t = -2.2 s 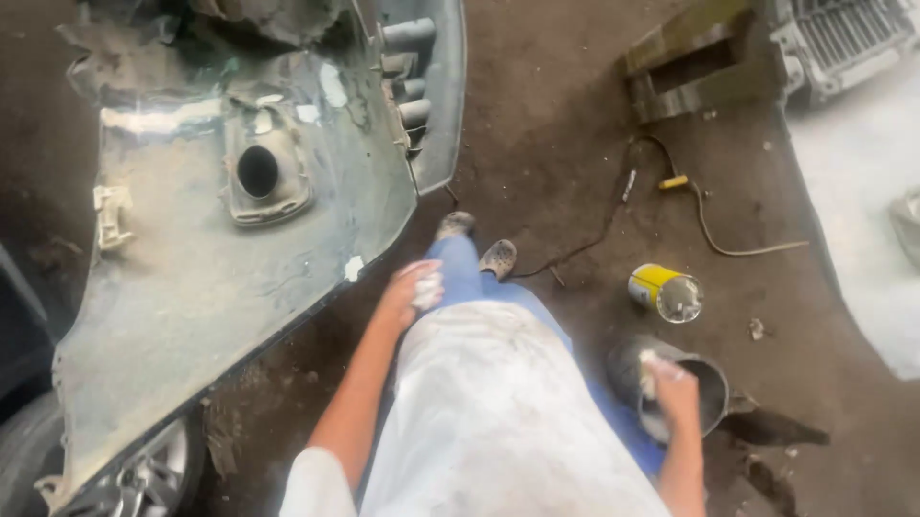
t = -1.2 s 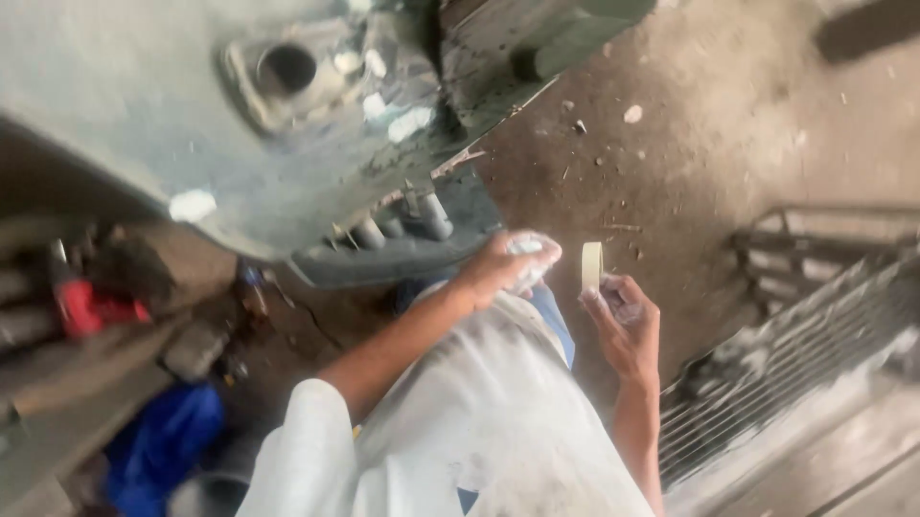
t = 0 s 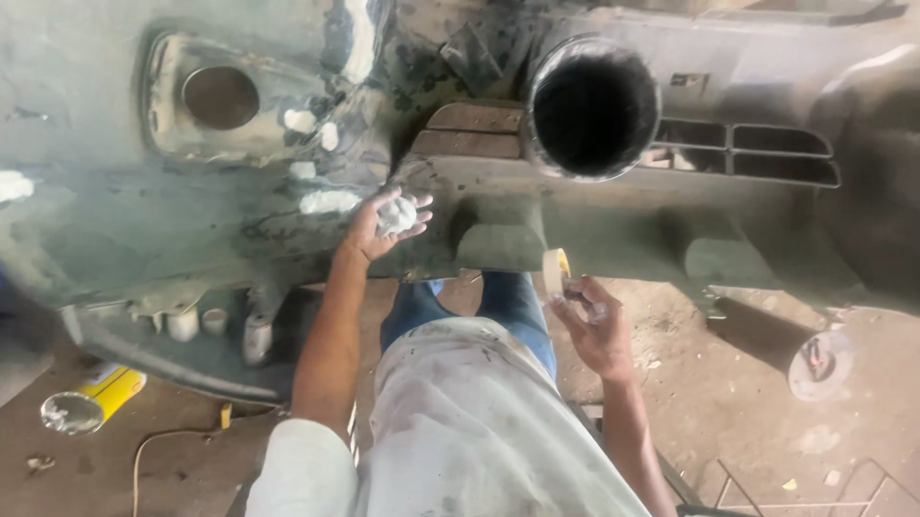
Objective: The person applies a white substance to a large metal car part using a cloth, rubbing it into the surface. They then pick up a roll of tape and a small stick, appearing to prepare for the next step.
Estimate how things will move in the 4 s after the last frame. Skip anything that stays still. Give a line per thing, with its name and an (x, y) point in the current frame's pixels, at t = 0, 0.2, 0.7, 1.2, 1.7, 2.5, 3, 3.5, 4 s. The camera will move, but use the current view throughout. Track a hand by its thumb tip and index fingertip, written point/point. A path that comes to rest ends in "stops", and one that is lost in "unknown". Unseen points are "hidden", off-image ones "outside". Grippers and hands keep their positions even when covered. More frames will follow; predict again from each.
white cloth wad: (395, 215) (424, 206) (591, 89) hidden hidden (543, 118) stops
roll of masking tape: (555, 273) (583, 245) (674, 187) (698, 200) (707, 208) (632, 237) (515, 317) (476, 366) (459, 423)
left hand: (393, 187)/(417, 197) (428, 183)/(432, 189) (574, 115)/(584, 98) (548, 131)/(547, 126) (546, 132)/(549, 126) (442, 302)/(436, 282) (385, 387)/(400, 377) (376, 418)/(373, 404) (447, 463)/(432, 455)
right hand: (554, 300)/(557, 291) (583, 272)/(586, 263) (673, 217)/(673, 208) (697, 226)/(697, 218) (705, 232)/(703, 225) (635, 260)/(632, 251) (522, 346)/(526, 329) (485, 403)/(482, 385) (462, 454)/(448, 433)

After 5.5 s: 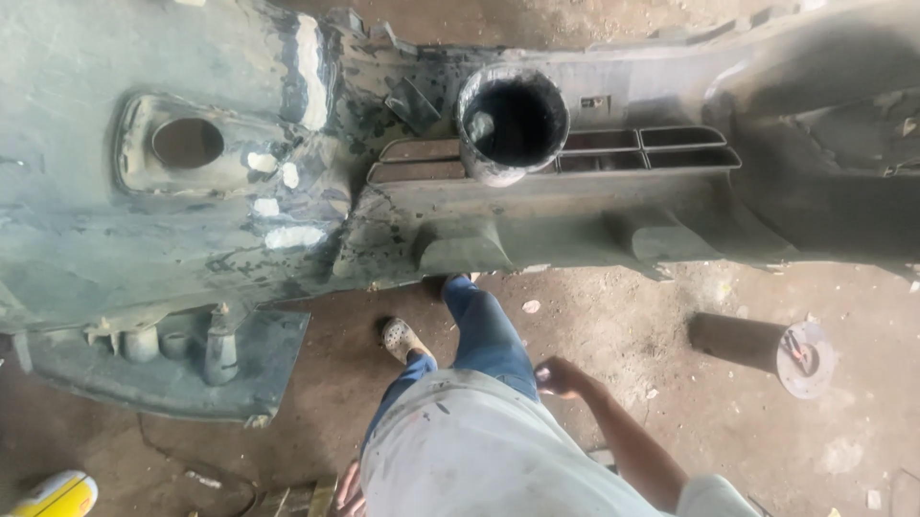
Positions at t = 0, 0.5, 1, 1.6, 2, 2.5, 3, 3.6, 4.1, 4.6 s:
roll of masking tape: hidden (543, 327) (525, 304) (474, 298) (436, 296) (420, 324) (414, 334) (411, 340) (413, 339) (423, 335)
right hand: (533, 382)/(529, 375) (544, 344)/(542, 331) (525, 327)/(521, 310) (482, 320)/(483, 299) (451, 324)/(446, 306) (446, 358)/(433, 338) (432, 384)/(412, 360) (427, 392)/(405, 370) (425, 392)/(399, 367) (429, 383)/(407, 355)

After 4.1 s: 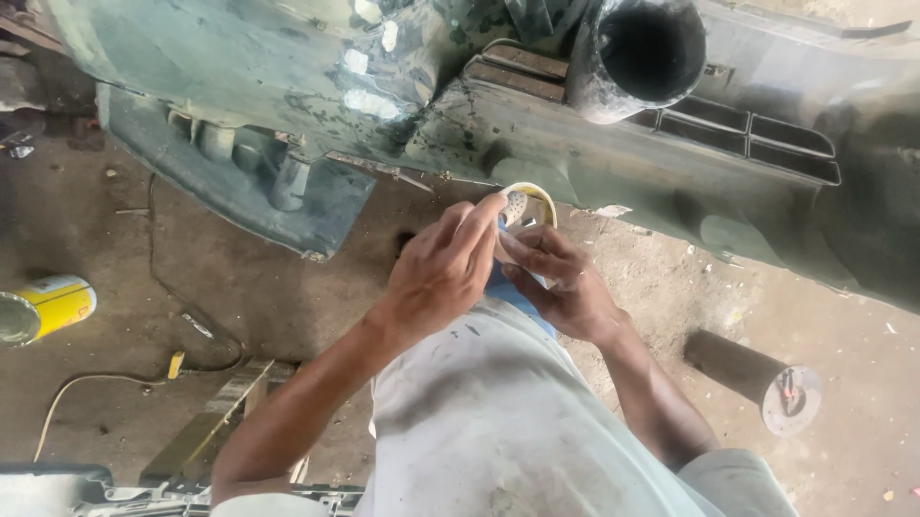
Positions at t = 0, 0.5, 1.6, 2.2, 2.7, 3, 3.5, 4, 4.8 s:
roll of masking tape: (526, 214) (536, 214) (545, 216) (524, 256) (553, 212) (543, 207) (543, 135) (519, 89) (501, 61)
strip of masking tape: hidden hidden hidden hidden (508, 241) (508, 227) (507, 152) (484, 92) (470, 77)
left hand: (492, 236)/(491, 209) (501, 243)/(496, 231) (515, 238)/(513, 219) (489, 262)/(480, 256) (491, 261)/(484, 254) (493, 246)/(487, 237) (491, 164)/(487, 155) (476, 108)/(465, 97) (455, 95)/(445, 82)
right hand: (510, 276)/(499, 241) (517, 269)/(511, 231) (530, 257)/(526, 228) (541, 275)/(537, 263) (539, 230)/(545, 230) (553, 209)/(562, 216) (545, 129)/(555, 132) (521, 63)/(522, 73) (500, 54)/(505, 62)

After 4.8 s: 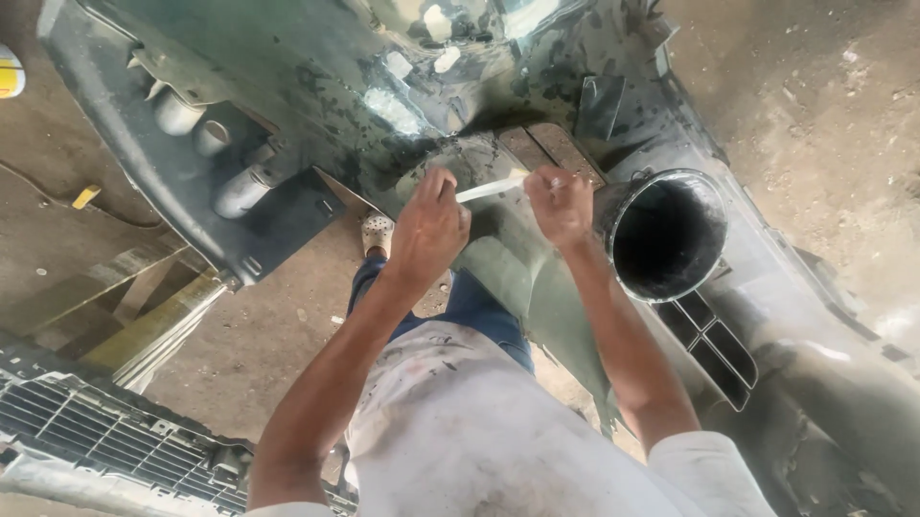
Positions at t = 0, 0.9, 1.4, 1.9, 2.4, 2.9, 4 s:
roll of masking tape: (529, 181) (589, 112) (568, 121) stops
strip of masking tape: (486, 190) (371, 192) (376, 249) (316, 287) (327, 319) (319, 317) (395, 261)
left hand: (458, 208)/(455, 192) (368, 239)/(362, 226) (354, 294)/(349, 283) (305, 317)/(299, 314) (281, 332)/(290, 334) (271, 324)/(298, 318) (368, 266)/(373, 267)
right hand: (530, 179)/(532, 185) (574, 111)/(576, 108) (521, 196)/(523, 174) (464, 382)/(474, 372) (367, 315)/(368, 286) (349, 329)/(344, 305) (429, 262)/(421, 257)

